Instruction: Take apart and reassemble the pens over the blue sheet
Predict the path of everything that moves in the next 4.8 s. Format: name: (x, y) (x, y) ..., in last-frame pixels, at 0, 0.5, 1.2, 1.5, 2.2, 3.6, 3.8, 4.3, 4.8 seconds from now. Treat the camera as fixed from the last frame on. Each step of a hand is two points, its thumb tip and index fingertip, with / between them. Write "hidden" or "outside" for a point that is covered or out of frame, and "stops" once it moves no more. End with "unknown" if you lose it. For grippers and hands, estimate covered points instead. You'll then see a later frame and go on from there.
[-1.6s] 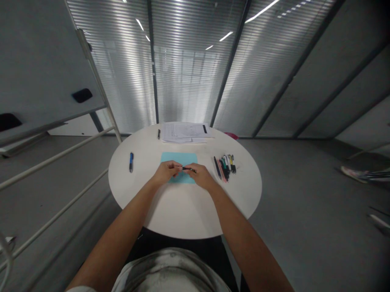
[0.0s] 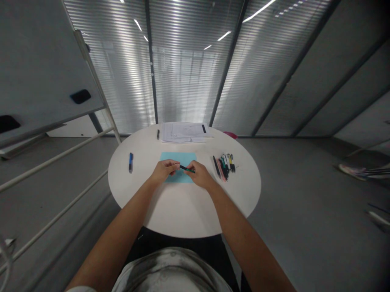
green and black pen: (186, 169) (186, 168) (185, 167) (185, 166) (185, 165) (193, 159) (195, 160) (205, 161) (206, 162)
left hand: (180, 166)/(180, 164) (179, 164)/(179, 163) (178, 163)/(179, 162) (177, 162)/(178, 162) (176, 160)/(176, 161) (180, 164)/(179, 161) (184, 167)/(183, 165) (171, 170)/(173, 167) (172, 171)/(174, 167)
right hand: (186, 171)/(188, 170) (185, 171)/(188, 169) (187, 168)/(187, 173) (186, 168)/(187, 174) (185, 168)/(187, 169) (209, 152)/(198, 156) (210, 152)/(199, 158) (223, 152)/(213, 160) (224, 152)/(214, 161)

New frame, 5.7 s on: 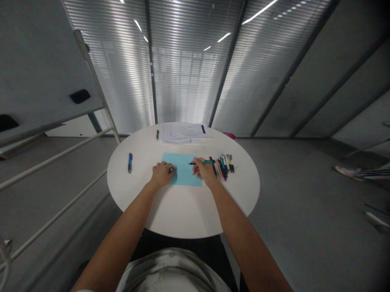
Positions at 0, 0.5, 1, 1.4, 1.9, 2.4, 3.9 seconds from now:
green and black pen: (202, 163) (199, 163) (203, 162) (210, 163) (207, 164) hidden (210, 161)
right hand: (195, 158)/(193, 163) (195, 162)/(192, 168) (199, 161)/(194, 165) (206, 158)/(207, 152) (205, 157)/(210, 150) unknown

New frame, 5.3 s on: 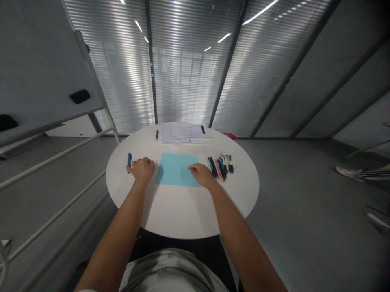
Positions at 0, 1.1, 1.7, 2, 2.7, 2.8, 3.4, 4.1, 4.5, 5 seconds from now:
blue and black pen: (129, 161) (157, 154) (184, 162) stops
left hand: (149, 162)/(149, 163) (153, 158)/(153, 155) (174, 164)/(173, 163) (173, 162)/(171, 160) (171, 161)/(169, 161) stops
right hand: (193, 170)/(189, 169) (193, 169)/(189, 166) (197, 158)/(196, 161) (198, 157)/(195, 161) (201, 156)/(199, 159) (202, 155)/(200, 159) (200, 158)/(200, 159) (198, 160)/(198, 161) (200, 159)/(199, 162) (198, 159)/(196, 159)

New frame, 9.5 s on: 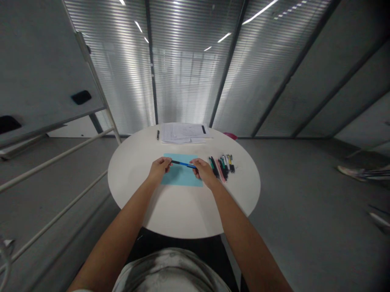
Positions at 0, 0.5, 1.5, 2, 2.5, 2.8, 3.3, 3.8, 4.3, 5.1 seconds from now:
left hand: (172, 159)/(171, 163) (172, 159)/(170, 162) (171, 158)/(170, 161) (171, 158)/(170, 160) (170, 158)/(169, 161) (171, 158)/(168, 162) (168, 157)/(168, 159) (165, 156)/(164, 158) (165, 155)/(164, 158) (161, 156)/(161, 157)

